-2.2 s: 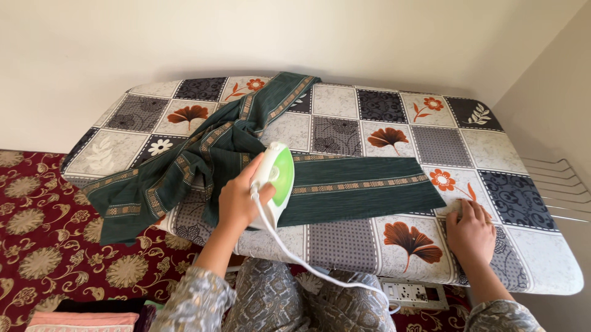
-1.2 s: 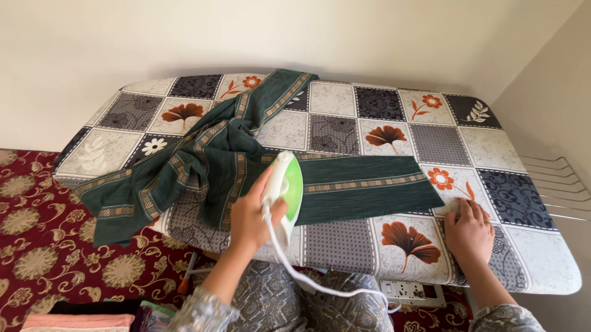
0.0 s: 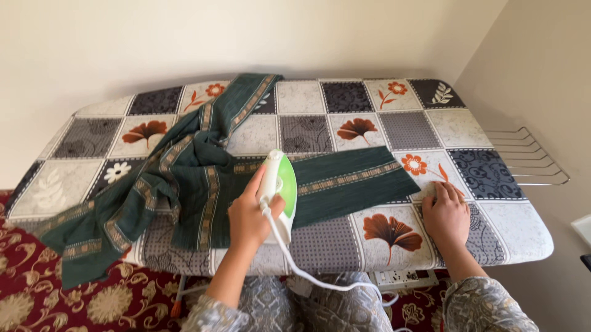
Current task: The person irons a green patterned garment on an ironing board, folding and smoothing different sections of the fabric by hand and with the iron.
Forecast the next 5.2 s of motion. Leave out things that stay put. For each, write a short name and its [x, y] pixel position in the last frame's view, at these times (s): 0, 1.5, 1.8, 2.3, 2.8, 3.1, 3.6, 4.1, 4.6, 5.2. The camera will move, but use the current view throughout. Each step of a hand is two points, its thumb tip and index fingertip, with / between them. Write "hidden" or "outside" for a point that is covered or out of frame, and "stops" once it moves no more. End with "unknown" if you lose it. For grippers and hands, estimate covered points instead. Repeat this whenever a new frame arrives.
white and green steam iron: [279, 192] [296, 189] [296, 219] [312, 181] [311, 200] [309, 203] [321, 173] [321, 193] [327, 183] [332, 189]
left hand: [284, 198]/[268, 166] [303, 193]/[287, 160] [295, 239]/[286, 197] [318, 184]/[305, 152] [318, 210]/[306, 172] [310, 214]/[305, 175] [329, 172]/[317, 142] [328, 199]/[317, 164] [333, 187]/[323, 154] [340, 196]/[329, 161]

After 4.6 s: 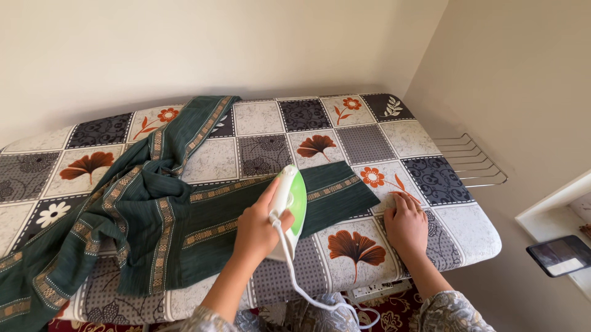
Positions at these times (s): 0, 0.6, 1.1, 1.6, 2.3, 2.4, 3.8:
white and green steam iron: [289, 207] [294, 212] [293, 223] [326, 184] [331, 185] [331, 185] [347, 213]
left hand: [291, 214]/[280, 179] [298, 223]/[286, 186] [295, 236]/[284, 198] [340, 185]/[326, 156] [297, 214]/[286, 184] [253, 224]/[242, 200] [210, 240]/[196, 220]
right hand: [392, 211]/[395, 198] [392, 212]/[395, 198] [391, 212]/[394, 198] [391, 213]/[394, 199] [391, 211]/[394, 199] [391, 211]/[394, 197] [325, 220]/[364, 190]

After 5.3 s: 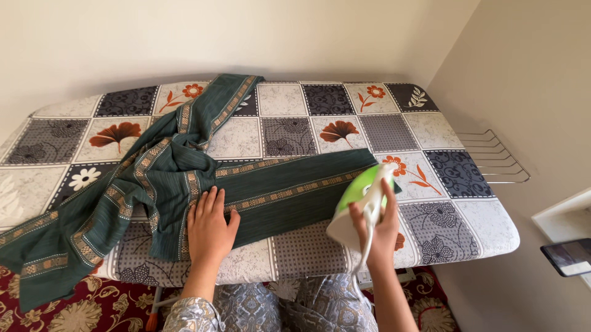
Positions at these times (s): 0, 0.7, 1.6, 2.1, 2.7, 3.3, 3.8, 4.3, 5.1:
white and green steam iron: [363, 205] [279, 197] [371, 180] [298, 185] [255, 192] [244, 177] [248, 189] [264, 222] [246, 165]
dark green garment with gold patterned stripes: [185, 182] [187, 180] [186, 181] [184, 183] [179, 173] [176, 175] [175, 174] [178, 173] [172, 174]
left hand: [232, 212]/[223, 193] [215, 214]/[213, 186] [200, 216]/[199, 194] [201, 208]/[201, 191] [210, 166]/[209, 164] [204, 167]/[207, 165] [200, 177]/[203, 165] [203, 177]/[205, 163] [199, 182]/[203, 169]
right hand: [351, 204]/[389, 180] [271, 211]/[284, 172] [375, 184]/[389, 153] [297, 193]/[306, 156] [247, 199]/[252, 166] [240, 178]/[241, 145] [239, 192]/[244, 156] [255, 239]/[263, 198] [239, 162]/[241, 133]

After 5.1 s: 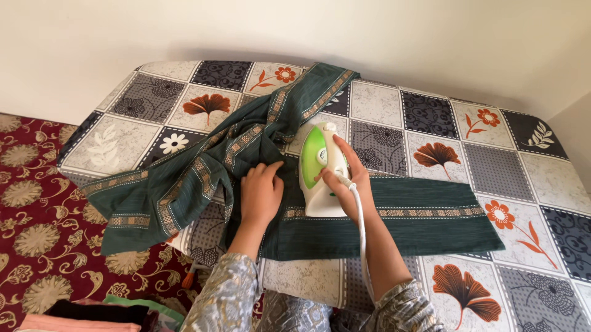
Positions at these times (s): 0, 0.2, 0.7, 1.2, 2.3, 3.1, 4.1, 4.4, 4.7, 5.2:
white and green steam iron: [323, 170] [325, 179] [316, 234] [314, 273] [294, 261] [313, 262] [345, 273] [348, 233] [361, 216] [380, 262]
left hand: [275, 177]/[281, 164] [269, 200]/[278, 178] [258, 220]/[265, 192] [263, 218]/[274, 194] [253, 214]/[267, 192] [256, 211]/[270, 196] [261, 209]/[264, 188] stops
right hand: [327, 172]/[336, 140] [325, 181]/[335, 146] [311, 252]/[326, 203] [315, 311]/[327, 255] [287, 290]/[305, 240] [302, 287]/[325, 240] [336, 298]/[363, 249] [341, 247]/[364, 207] [359, 220]/[379, 185] [381, 279]/[400, 238]

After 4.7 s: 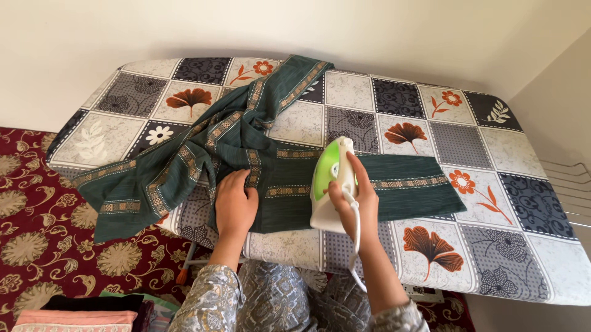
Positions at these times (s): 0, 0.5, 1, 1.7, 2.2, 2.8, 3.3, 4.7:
white and green steam iron: [335, 183] [353, 220] [361, 191] [378, 186] [398, 222] [407, 185] [423, 226] [472, 220]
right hand: [333, 185]/[350, 154] [353, 233]/[370, 199] [362, 193]/[378, 164] [379, 185]/[399, 158] [402, 231]/[422, 194] [415, 175]/[436, 151] [428, 232]/[450, 200] [494, 248]/[518, 199]

